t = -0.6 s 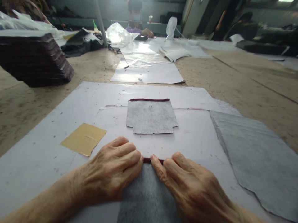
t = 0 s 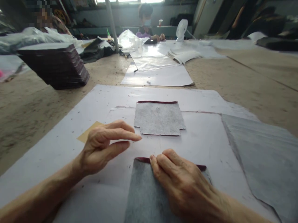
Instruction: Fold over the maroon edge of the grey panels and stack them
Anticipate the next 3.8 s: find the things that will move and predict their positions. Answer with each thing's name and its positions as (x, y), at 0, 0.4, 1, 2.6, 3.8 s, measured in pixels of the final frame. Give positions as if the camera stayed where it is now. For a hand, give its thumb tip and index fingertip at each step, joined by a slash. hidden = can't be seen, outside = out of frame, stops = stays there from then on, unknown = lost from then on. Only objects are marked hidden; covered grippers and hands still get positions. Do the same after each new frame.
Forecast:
grey panel with maroon edge: (156, 197) (153, 202) (152, 204) (157, 123) (166, 119)
grey panel with maroon edge: (268, 164) (268, 164) (268, 164) (268, 164) outside
left hand: (131, 149)/(144, 148) (129, 197)/(146, 184) (130, 197)/(146, 179) (146, 101)/(146, 104) (143, 99)/(144, 85)
right hand: (161, 171)/(155, 175) (164, 168)/(141, 155) (163, 172)/(136, 155) (172, 102)/(170, 102) outside/(294, 213)

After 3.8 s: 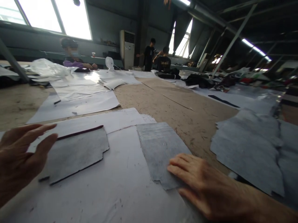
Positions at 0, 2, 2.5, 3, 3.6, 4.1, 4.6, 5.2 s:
grey panel with maroon edge: (164, 155) (136, 202) outside outside outside outside outside outside
left hand: (50, 139)/(50, 122) (106, 148)/(113, 170) (107, 196)/(113, 186) (104, 195)/(117, 188) (108, 207)/(118, 189) (109, 209)/(118, 190) (74, 220)/(96, 197) (80, 218)/(96, 201)

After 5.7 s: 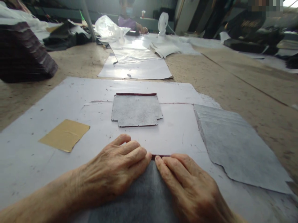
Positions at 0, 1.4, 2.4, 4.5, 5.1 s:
grey panel with maroon edge: (142, 195) (126, 186) (126, 183) (130, 163) (125, 178)
left hand: (141, 166)/(151, 159) (102, 160)/(118, 159) (89, 166)/(97, 176) (121, 145)/(105, 157) (122, 148)/(122, 155)
right hand: (172, 173)/(156, 159) (144, 164)/(129, 153) (131, 161)/(114, 150) (134, 137)/(128, 138) (135, 144)/(126, 145)

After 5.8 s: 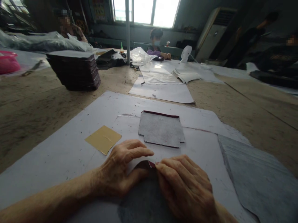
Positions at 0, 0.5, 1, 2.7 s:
grey panel with maroon edge: (144, 199) (146, 173) (160, 147) (165, 132)
grey panel with maroon edge: (261, 180) (261, 180) (261, 180) (259, 191)
left hand: (148, 169)/(155, 159) (137, 148)/(139, 148) (145, 113)/(140, 121) (160, 122)/(157, 113)
right hand: (162, 171)/(157, 170) (162, 161)/(159, 167) (184, 125)/(183, 130) outside/(277, 220)

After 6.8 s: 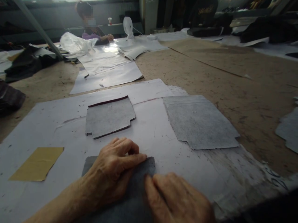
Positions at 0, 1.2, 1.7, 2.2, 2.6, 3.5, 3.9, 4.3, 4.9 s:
grey panel with maroon edge: (128, 195) (123, 196) (125, 194) (125, 196) (123, 195) (108, 197) (101, 191) (99, 195) (94, 190)
left hand: (134, 160)/(150, 159) (140, 176)/(152, 163) (138, 172)/(151, 162) (119, 170)/(133, 161) (121, 170)/(134, 163) (102, 169)/(118, 160) (103, 170)/(116, 162) (92, 170)/(105, 164) (83, 166)/(98, 164)

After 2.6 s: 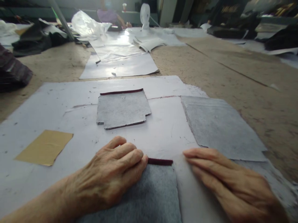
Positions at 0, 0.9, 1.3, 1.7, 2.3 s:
grey panel with maroon edge: (140, 197) (123, 196) (114, 188) (112, 192) (107, 186)
left hand: (137, 168)/(149, 162) (116, 164)/(133, 157) (116, 165)/(130, 158) (104, 163)/(118, 159) (94, 158)/(111, 158)
right hand: (198, 169)/(183, 156) (166, 180)/(146, 164) (145, 170)/(135, 163) (143, 169)/(128, 158) (130, 163)/(121, 162)

